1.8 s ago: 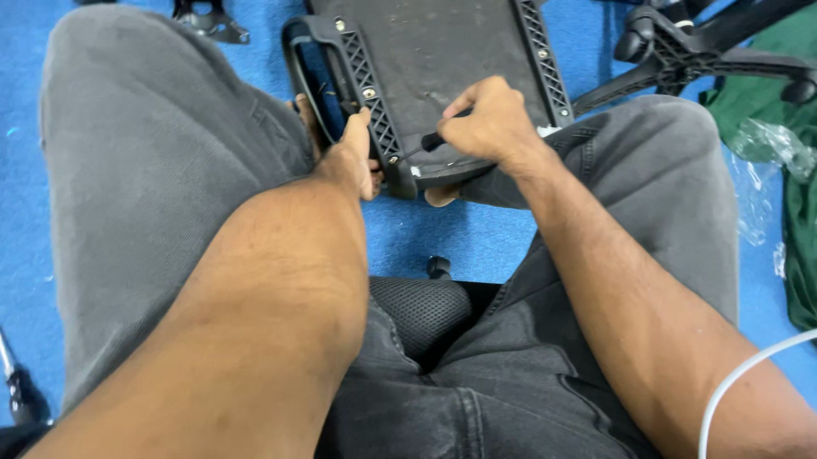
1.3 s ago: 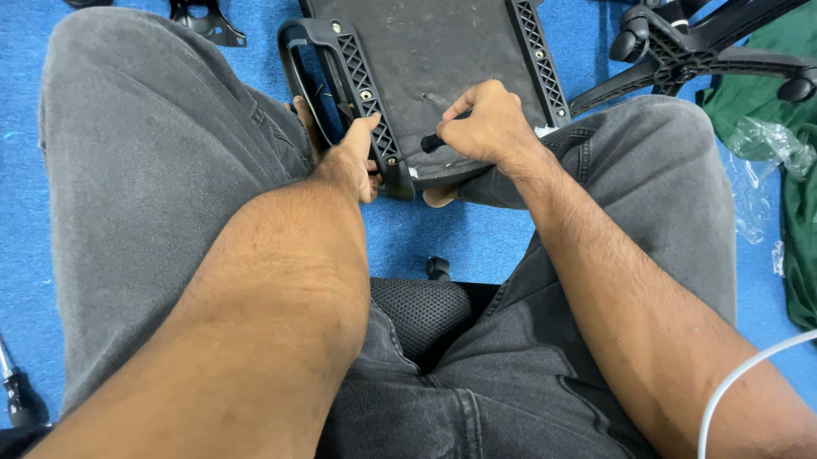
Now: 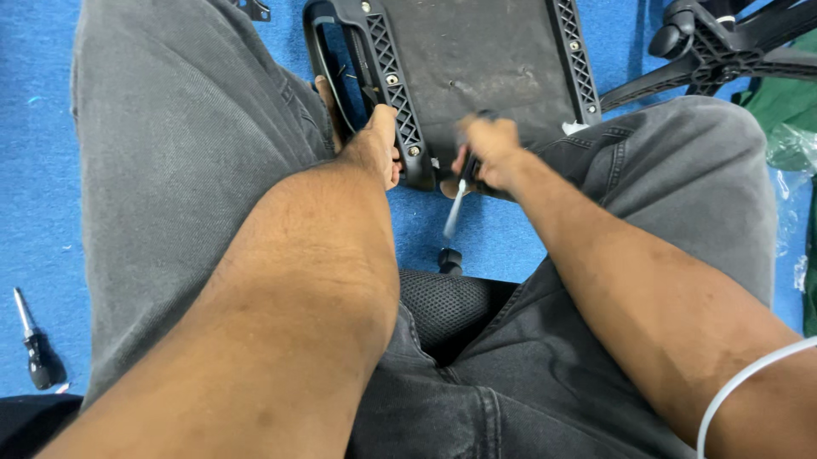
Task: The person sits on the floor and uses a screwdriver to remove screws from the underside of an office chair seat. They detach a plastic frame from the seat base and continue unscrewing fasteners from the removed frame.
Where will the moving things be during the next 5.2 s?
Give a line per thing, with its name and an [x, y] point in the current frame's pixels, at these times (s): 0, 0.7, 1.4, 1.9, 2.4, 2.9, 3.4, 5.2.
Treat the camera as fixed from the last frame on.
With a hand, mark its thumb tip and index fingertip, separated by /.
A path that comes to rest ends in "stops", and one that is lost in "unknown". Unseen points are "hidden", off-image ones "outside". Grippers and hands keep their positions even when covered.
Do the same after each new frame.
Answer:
black-handled screwdriver: [467, 173] [453, 168] [460, 179] [477, 165] [468, 180] [422, 168] [424, 182] [390, 39]
black chair seat with armrests: [475, 54] [484, 55] [483, 64] [477, 62] [480, 60] [471, 71] [460, 74] [459, 85]
brass-colored screw: [414, 152] [420, 147] [429, 140] [497, 114] [490, 121] stops
left hand: [393, 107]/[396, 141] [393, 108]/[396, 142] [389, 118]/[399, 148] [408, 134]/[402, 162] [408, 97]/[369, 108] [408, 86]/[367, 102] [382, 70]/[352, 89] [380, 87]/[324, 54]
right hand: [460, 122]/[464, 131] [415, 148]/[436, 152] [429, 139]/[443, 148] [480, 125]/[483, 136] [444, 139]/[453, 153] [399, 197]/[434, 173] [410, 215]/[441, 198] [381, 32]/[406, 30]

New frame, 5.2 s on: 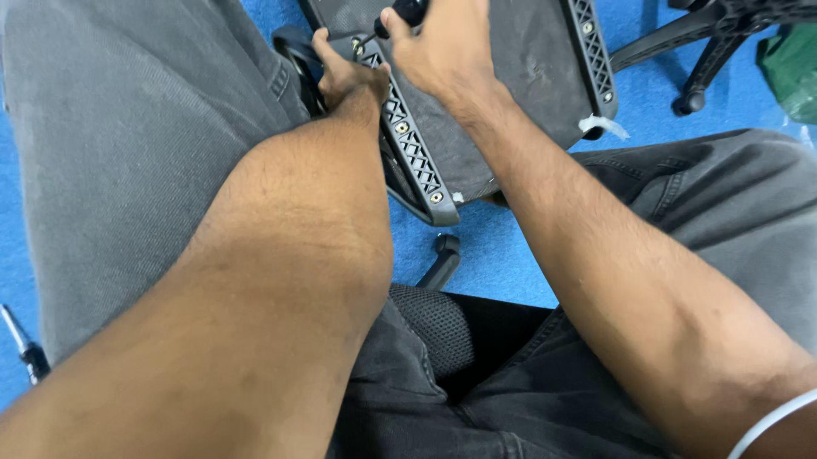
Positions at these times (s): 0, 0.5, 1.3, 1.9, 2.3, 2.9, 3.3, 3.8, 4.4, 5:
black-handled screwdriver: [393, 19] [396, 22] [401, 26] [403, 66] [424, 109] [466, 161] [461, 190] [461, 179] [471, 170] [488, 160]
black chair seat with armrests: [470, 70] [444, 68] [451, 58] [477, 36] [474, 34] [469, 50] [463, 42] [473, 55] [477, 65] [475, 70]
left hand: [384, 70]/[323, 33] [382, 73]/[327, 39] [334, 36]/[348, 57] [385, 65]/[336, 40] [386, 96]/[336, 40] [384, 92]/[323, 35] [390, 87]/[318, 25] [392, 92]/[323, 25] [377, 48]/[303, 40] [386, 83]/[337, 96]

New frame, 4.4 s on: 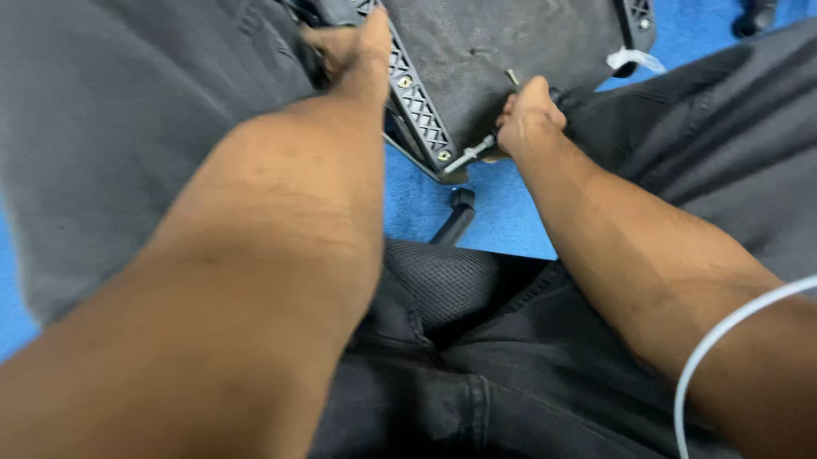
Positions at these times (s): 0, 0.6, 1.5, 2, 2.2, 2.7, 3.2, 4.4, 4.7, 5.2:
black-handled screwdriver: [495, 138] [512, 125] [460, 120] [453, 123] [447, 125] [431, 101] [433, 105] [460, 147] [502, 121] [534, 107]
black chair seat with armrests: [492, 23] [489, 29] [519, 30] [506, 16] [495, 11] [497, 10] [495, 20] outside [486, 22] [477, 14]
left hand: [384, 20]/[311, 25] [397, 57]/[351, 78] [362, 76]/[372, 95] [333, 17]/[349, 53] outside/[332, 0] outside outside [348, 13]/[322, 41] [384, 46]/[348, 62] [396, 83]/[333, 61]
right hand: [531, 86]/[523, 95] [501, 74]/[509, 82] [413, 91]/[451, 73] [403, 100]/[447, 76] [400, 102]/[445, 73] [407, 113]/[442, 83] [413, 128]/[445, 96] [447, 182]/[462, 158] [465, 139]/[486, 139] [557, 96]/[561, 75]

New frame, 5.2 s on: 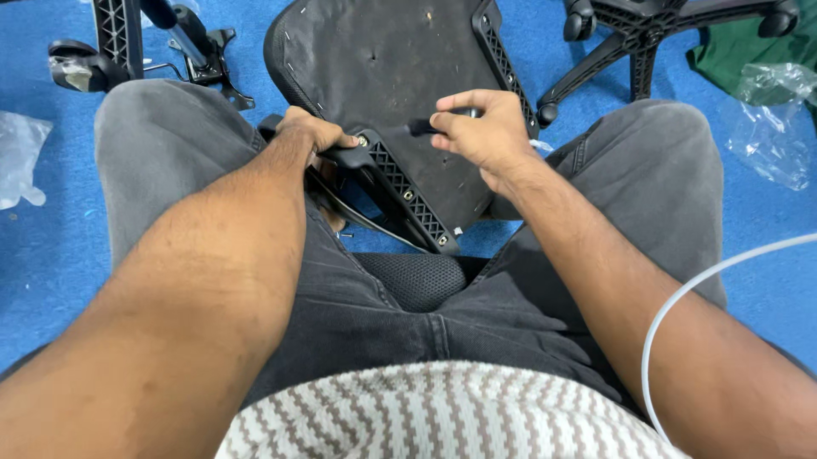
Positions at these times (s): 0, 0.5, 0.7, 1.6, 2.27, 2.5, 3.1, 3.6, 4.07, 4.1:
black-handled screwdriver: [424, 126] [417, 132] [413, 136] [414, 133] [411, 134] [412, 134] [403, 140] [406, 137] [403, 128] [402, 128]
right hand: [432, 117]/[434, 108] [429, 126]/[432, 119] [424, 128]/[427, 122] [425, 123]/[430, 119] [423, 124]/[427, 117] [422, 126]/[428, 118] [412, 125]/[435, 149] [416, 126]/[443, 127] [403, 121]/[439, 105] [407, 118]/[439, 113]

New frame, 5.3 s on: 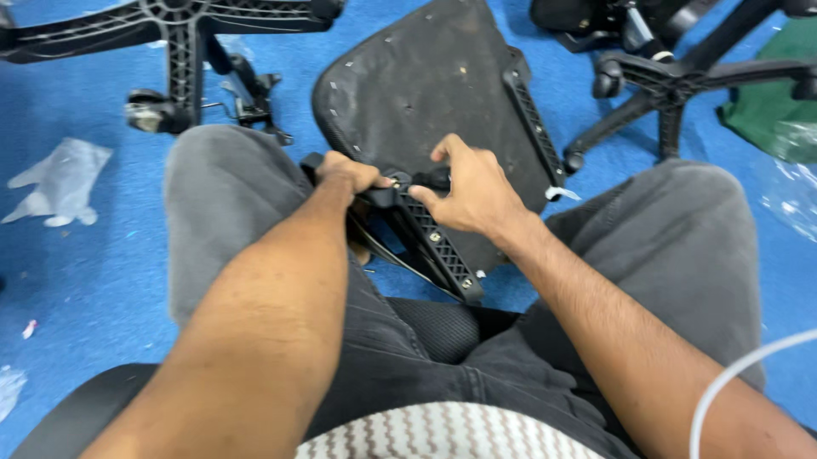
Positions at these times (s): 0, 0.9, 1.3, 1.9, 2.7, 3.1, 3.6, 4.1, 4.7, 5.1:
black-handled screwdriver: [437, 180] [431, 170] [434, 172] [429, 172] [426, 168] [426, 167] [428, 174] [428, 177] [423, 164] [421, 160]
black chair seat with armrests: [434, 134] [427, 128] [428, 128] [425, 129] [422, 127] [423, 125] [424, 129] [423, 131] [426, 127] [418, 123]
left hand: [389, 181]/[348, 175] [385, 176]/[341, 165] [386, 176]/[344, 167] [384, 173]/[342, 164] [365, 153]/[346, 135] [384, 183]/[368, 160] [379, 198]/[361, 161] [382, 203]/[368, 160] [387, 190]/[362, 154] [372, 157]/[331, 134]
right hand: [416, 177]/[437, 157] [431, 171]/[450, 140] [435, 170]/[453, 148] [434, 149]/[455, 161] [441, 151]/[452, 162] [436, 160]/[445, 158] [438, 155]/[456, 168] [439, 169]/[454, 170] [426, 154]/[443, 152] [430, 151]/[445, 148]

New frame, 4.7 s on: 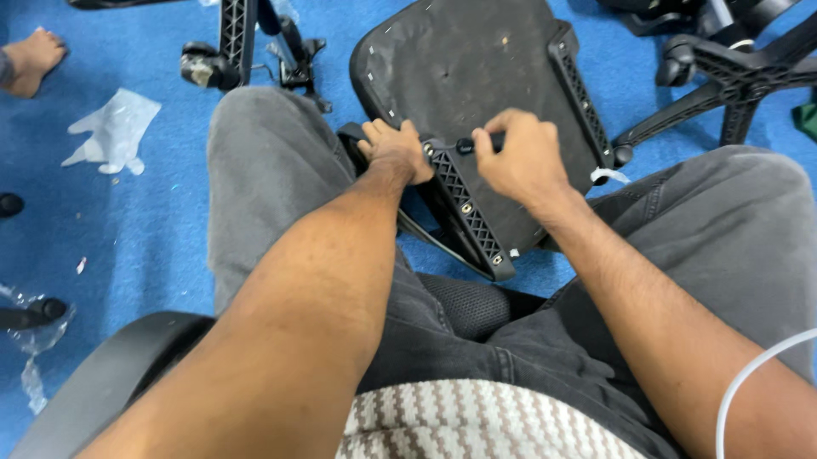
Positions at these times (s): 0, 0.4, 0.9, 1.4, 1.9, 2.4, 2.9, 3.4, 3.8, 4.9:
black-handled screwdriver: [471, 145] [469, 141] [469, 131] [471, 137] [468, 153] [470, 150] [470, 162] [462, 156] [462, 160] [465, 152]
black chair seat with armrests: [474, 108] [466, 105] [468, 118] [471, 121] [469, 125] [470, 111] [465, 109] stops
left hand: [428, 172]/[406, 134] [416, 137]/[376, 111] [424, 128]/[361, 109] [427, 148]/[384, 130] [421, 155]/[383, 135] [423, 156]/[381, 133] [422, 157]/[382, 136] [420, 158]/[383, 139] [419, 158]/[382, 141] [420, 172]/[373, 137]
right hand: [476, 135]/[493, 134] [480, 132]/[496, 130] [478, 115]/[507, 98] [483, 110]/[502, 131] [475, 128]/[505, 135] [479, 127]/[499, 133] [485, 150]/[498, 151] [473, 142]/[485, 146] [470, 146]/[497, 124] [458, 151]/[480, 123]

